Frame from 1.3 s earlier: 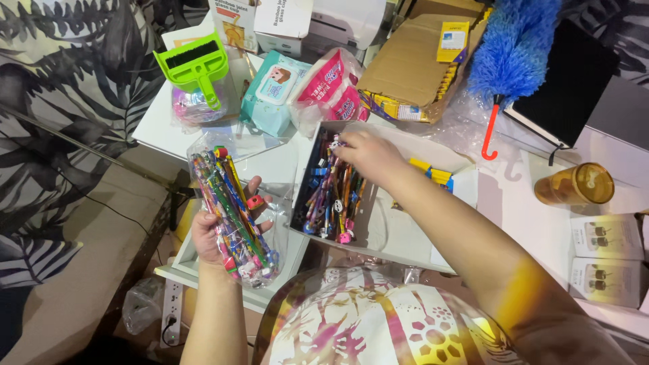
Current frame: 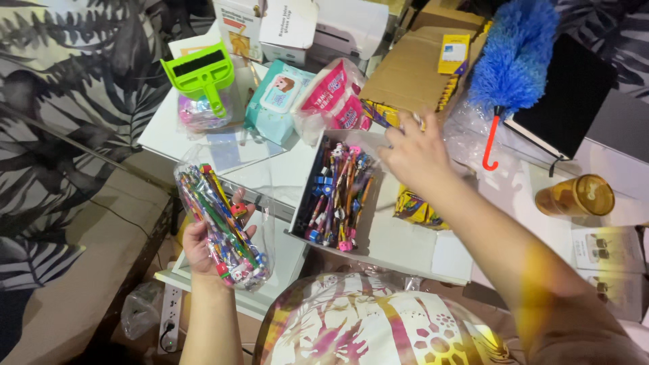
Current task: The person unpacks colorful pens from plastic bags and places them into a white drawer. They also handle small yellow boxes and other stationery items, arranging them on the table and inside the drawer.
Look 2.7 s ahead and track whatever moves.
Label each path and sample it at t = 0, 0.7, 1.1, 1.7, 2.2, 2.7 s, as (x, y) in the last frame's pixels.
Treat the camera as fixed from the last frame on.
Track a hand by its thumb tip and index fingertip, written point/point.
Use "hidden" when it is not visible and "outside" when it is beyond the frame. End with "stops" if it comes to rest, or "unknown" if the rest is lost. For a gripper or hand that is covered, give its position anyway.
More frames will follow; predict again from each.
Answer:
clear plastic bag of colorful pens: (221, 225) (275, 193) (276, 177) (256, 165) (280, 135) (288, 132)
left hand: (205, 230)/(227, 195) (265, 202)/(286, 166) (261, 177)/(283, 146) (262, 160)/(259, 149) (287, 142)/(252, 121) (370, 152)/(374, 121)
right hand: (383, 157)/(386, 155) (329, 190)/(323, 184) (343, 156)/(344, 143) (371, 190)/(368, 180) (449, 100)/(453, 96) (443, 78)/(459, 68)

